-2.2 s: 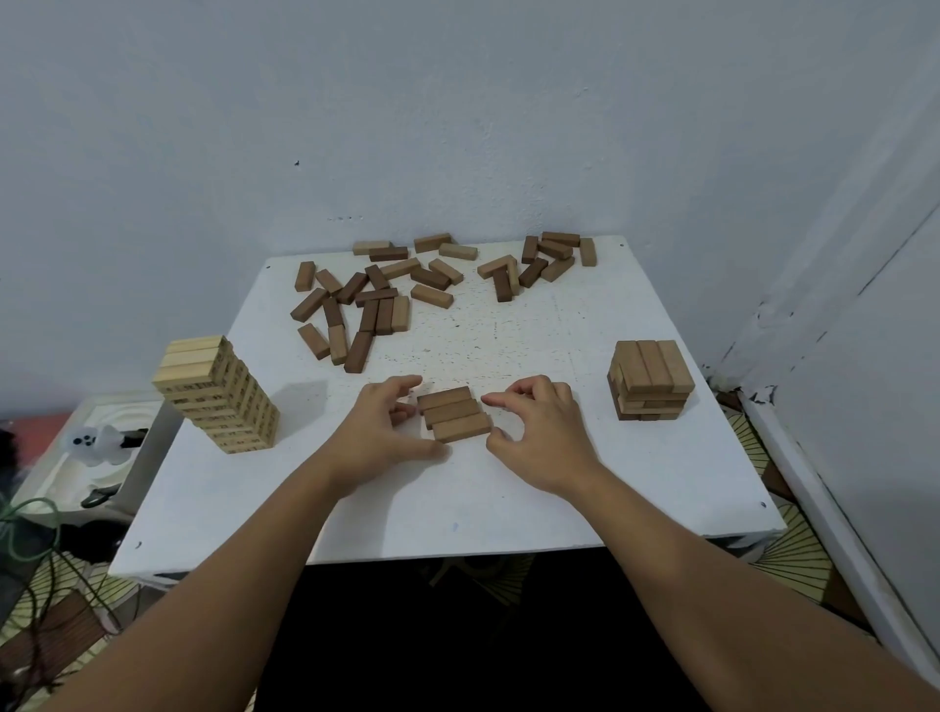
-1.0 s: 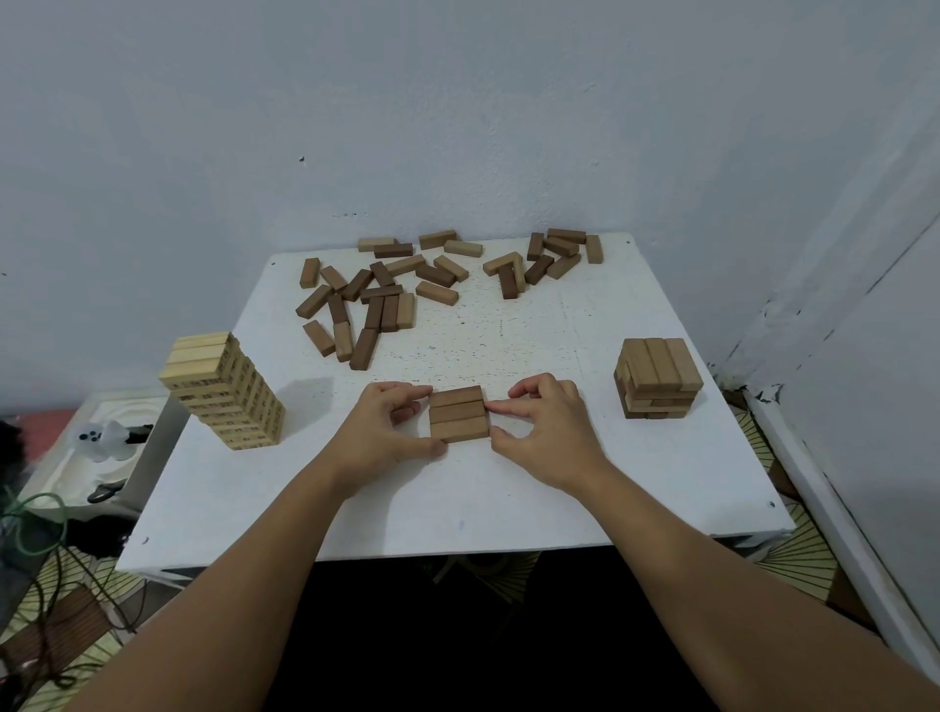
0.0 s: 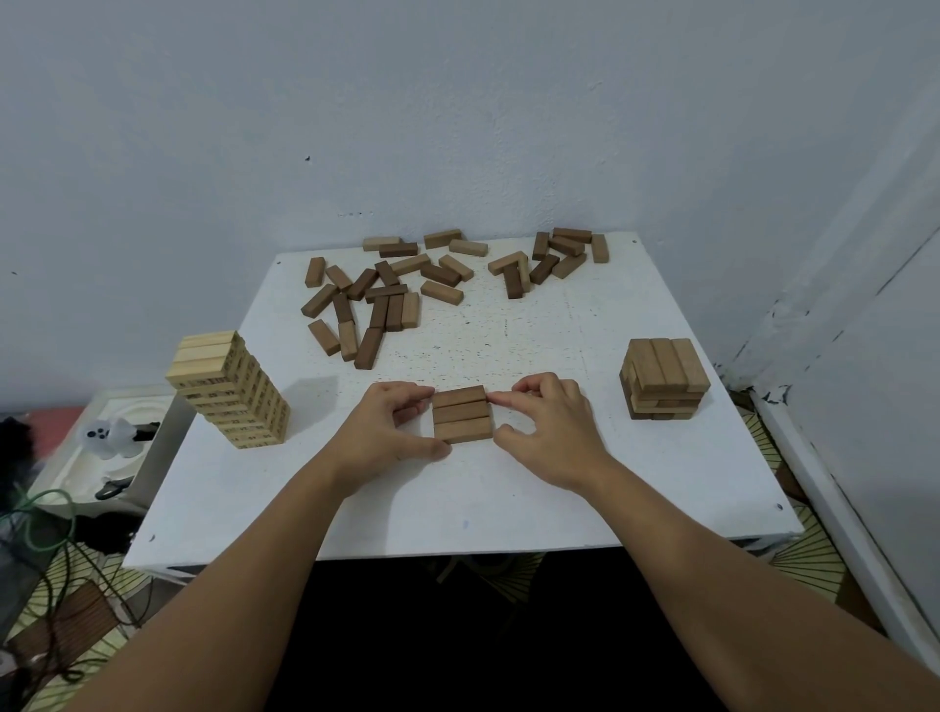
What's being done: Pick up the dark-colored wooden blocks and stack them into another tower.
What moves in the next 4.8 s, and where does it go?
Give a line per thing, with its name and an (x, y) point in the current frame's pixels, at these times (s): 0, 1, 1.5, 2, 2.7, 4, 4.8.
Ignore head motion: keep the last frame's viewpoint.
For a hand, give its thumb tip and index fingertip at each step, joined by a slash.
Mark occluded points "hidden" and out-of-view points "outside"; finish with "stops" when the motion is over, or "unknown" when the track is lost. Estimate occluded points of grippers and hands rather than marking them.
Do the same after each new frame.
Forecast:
row of three brown wooden blocks: (463, 414) (462, 414) (541, 351) (669, 349) (669, 354) (673, 352) (676, 354)
left hand: (450, 451)/(435, 390) (457, 447)/(448, 392) (530, 387)/(522, 327) (658, 382)/(646, 326) (659, 382)/(646, 329) (662, 386)/(638, 326) (657, 386)/(638, 330)
right hand: (500, 422)/(487, 389) (485, 431)/(470, 377) (566, 377)/(553, 317) (696, 377)/(678, 316) (699, 380)/(681, 321) (699, 378)/(693, 310) (713, 341)/(711, 345)

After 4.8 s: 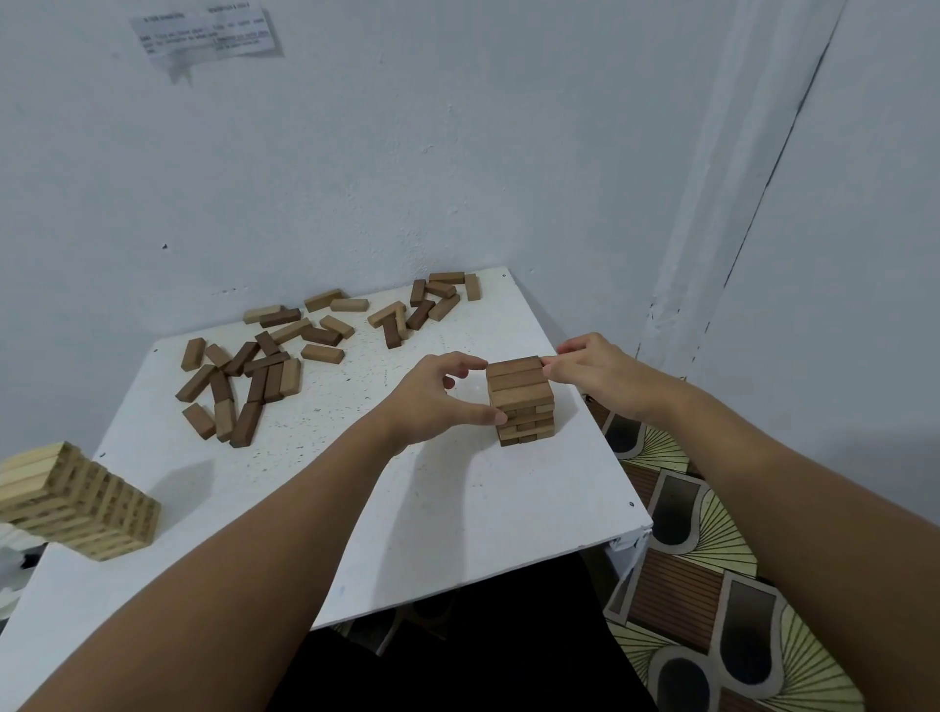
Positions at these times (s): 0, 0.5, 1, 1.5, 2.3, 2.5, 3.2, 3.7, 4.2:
dark brown wooden block: (420, 314) (420, 314) (420, 314) (423, 306) (414, 338) (392, 361) (315, 456) (321, 467) (324, 460)
medium brown wooden block: (444, 307) (444, 307) (444, 307) (444, 307) (433, 344) (418, 364) (333, 443) (333, 456) (336, 456)
brown wooden block: (441, 289) (441, 289) (441, 289) (438, 290) (428, 320) (418, 333) (360, 423) (357, 447) (359, 449)
left hand: (504, 415)/(489, 364) (418, 358)/(417, 344) (415, 327)/(406, 320) (428, 310)/(433, 306) (425, 338)/(424, 347) (396, 368)/(405, 367) (325, 456)/(316, 483) (324, 501)/(317, 446) (333, 492)/(330, 436)
right hand: (538, 367)/(543, 370) (514, 313)/(508, 309) (455, 331)/(440, 307) (462, 311)/(437, 283) (434, 323)/(439, 329) (418, 335)/(422, 342) (360, 448)/(352, 443) (352, 475)/(359, 407) (348, 481)/(353, 426)

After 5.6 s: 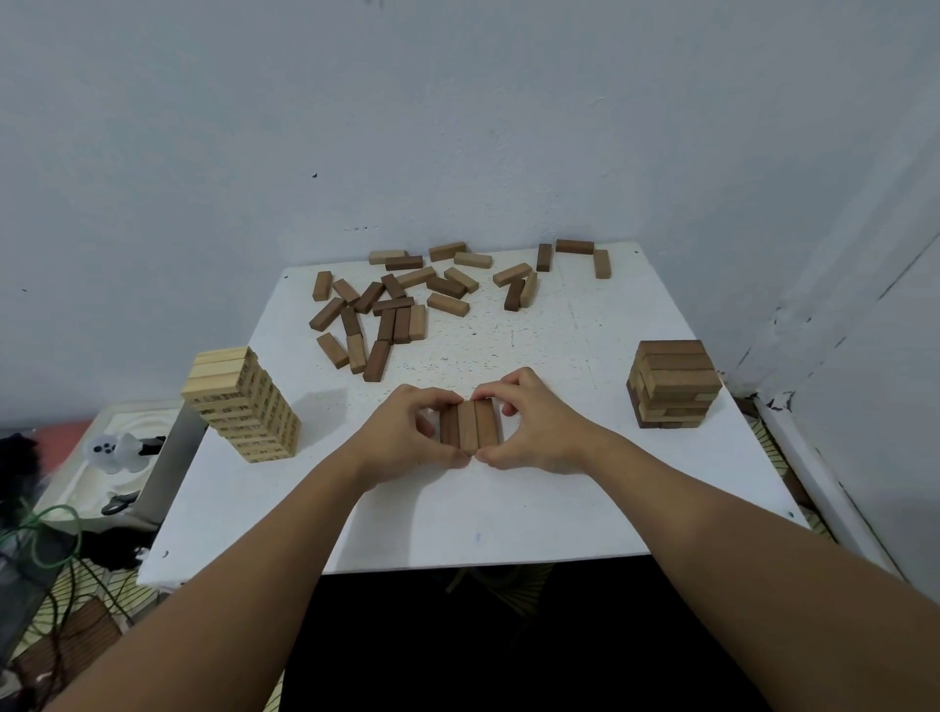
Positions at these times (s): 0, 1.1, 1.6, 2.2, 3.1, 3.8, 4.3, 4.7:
dark brown wooden block: (449, 426) (662, 350) (665, 355) stops
medium brown wooden block: (467, 426) (687, 351) (689, 356) stops
brown wooden block: (486, 423) (709, 351) (710, 356) stops
left hand: (472, 458)/(467, 401) (696, 386)/(679, 324) (707, 385)/(680, 332) (673, 393)/(660, 339) (670, 391)/(660, 340) (661, 410)/(647, 351) (664, 410)/(641, 341) (673, 396)/(655, 329)
right hand: (479, 455)/(470, 398) (699, 380)/(686, 316) (701, 387)/(685, 326) (703, 391)/(684, 326) (701, 388)/(683, 332) (704, 414)/(686, 343) (702, 412)/(694, 334) (708, 370)/(691, 317)

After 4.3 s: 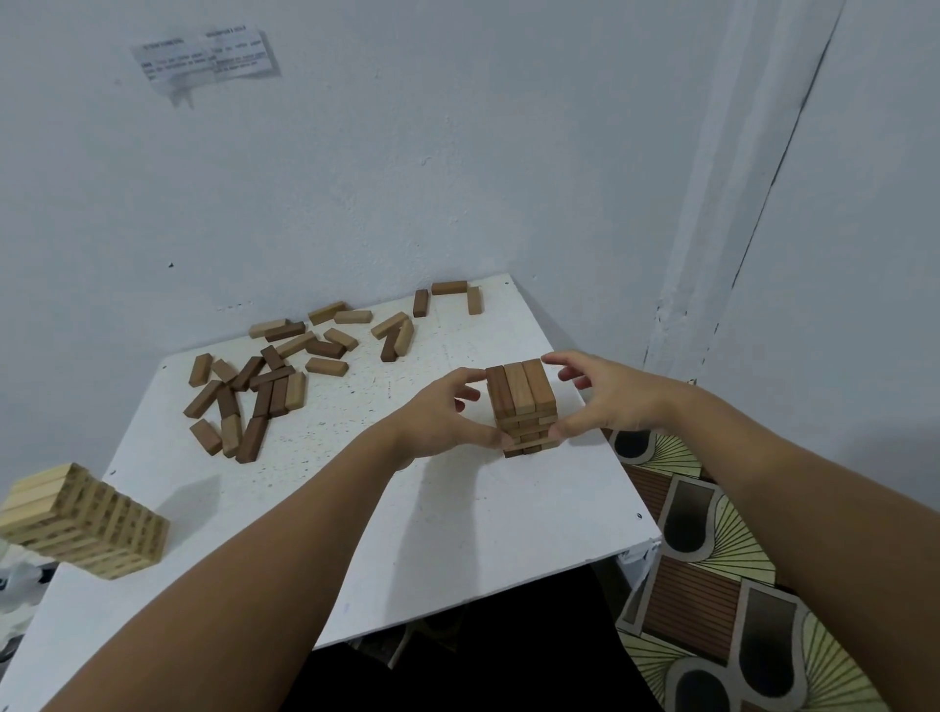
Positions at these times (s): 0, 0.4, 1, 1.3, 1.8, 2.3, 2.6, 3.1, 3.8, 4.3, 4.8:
dark reddish-brown wooden block: (420, 302) (420, 302) (420, 302) (420, 302) (420, 302) (420, 302) (424, 303) (429, 312) (402, 363) (338, 442) (307, 494)
light brown wooden block: (474, 299) (474, 299) (474, 299) (474, 299) (474, 299) (472, 300) (459, 309) (454, 320) (424, 366) (369, 449) (334, 499)
reddish-brown wooden block: (449, 288) (449, 288) (449, 288) (449, 288) (449, 288) (449, 288) (445, 284) (446, 298) (416, 341) (371, 419) (350, 472)
left hand: (510, 440)/(492, 374) (508, 427)/(495, 363) (508, 422)/(497, 367) (482, 416)/(467, 350) (425, 321)/(419, 318) (426, 311)/(420, 310) (426, 314)/(428, 314) (418, 321)/(425, 330) (420, 373)/(416, 374) (360, 460)/(353, 460) (329, 532)/(318, 505)
right hand: (546, 435)/(541, 359) (535, 396)/(524, 347) (532, 416)/(517, 358) (522, 346)/(517, 323) (468, 316)/(468, 309) (470, 307)/(472, 295) (458, 302)/(448, 283) (450, 310)/(453, 316) (424, 359)/(429, 355) (373, 446)/(379, 443) (349, 498)/(353, 478)

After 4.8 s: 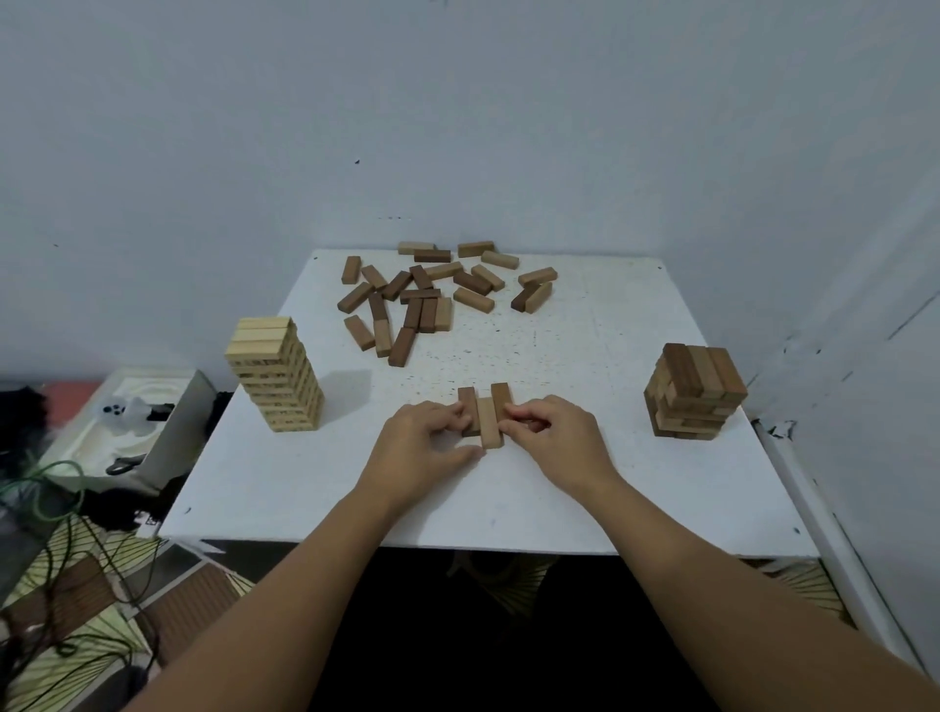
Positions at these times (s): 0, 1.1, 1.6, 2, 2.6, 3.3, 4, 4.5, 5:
reddish-brown wooden block: (502, 402) (504, 415) (504, 409) (489, 430) (484, 434) stops
left hand: (483, 450)/(471, 423) (483, 440)/(469, 422) (514, 422)/(469, 388) (477, 449)/(454, 373) (472, 456)/(443, 388) (472, 454)/(438, 418) (472, 451)/(443, 393) stops
right hand: (501, 425)/(504, 409) (517, 414)/(509, 398) (547, 420)/(521, 390) (537, 414)/(521, 387) (514, 423)/(507, 415) (510, 423)/(504, 391) (517, 421)/(504, 408) (513, 421)/(500, 412) (510, 424)/(508, 389)

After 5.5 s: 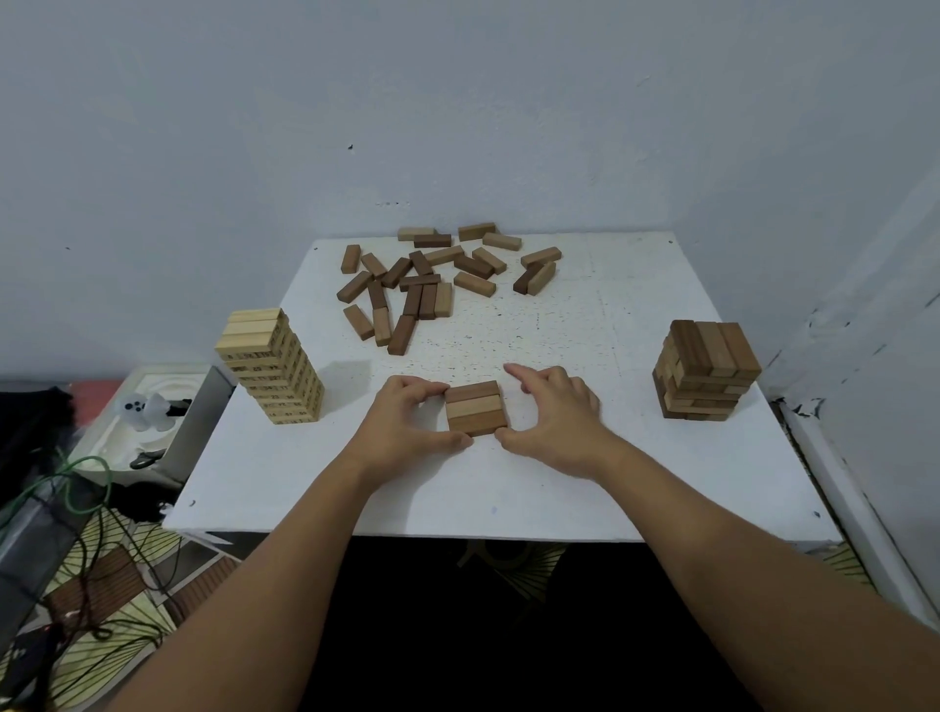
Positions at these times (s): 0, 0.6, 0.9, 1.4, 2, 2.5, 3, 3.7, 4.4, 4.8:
dark reddish-brown wooden block: (473, 392) (478, 356) (559, 304) (710, 312) (714, 320) (710, 321) (709, 320) (714, 322) stops
light brown wooden block: (474, 407) (480, 373) (560, 322) (707, 328) (709, 335) (704, 336) (702, 335) (718, 342) (734, 348) hidden
reddish-brown wooden block: (477, 423) (486, 392) (568, 344) (725, 348) (732, 352) (731, 351) (735, 352) (733, 347) (733, 347) hidden
left hand: (468, 438)/(449, 386) (475, 408)/(459, 349) (561, 361)/(534, 295) (705, 361)/(688, 308) (709, 364)/(693, 316) (704, 375)/(685, 319) (705, 374)/(688, 321) (527, 296)/(518, 286) (505, 309)/(513, 264) (502, 307)/(507, 285)
right hand: (498, 427)/(505, 361) (508, 402)/(495, 343) (590, 351)/(575, 286) (743, 359)/(735, 295) (753, 362)/(739, 305) (748, 363)/(734, 306) (748, 367)/(734, 308) (639, 288)/(625, 262) (554, 301)/(532, 252) (547, 264)/(541, 266)

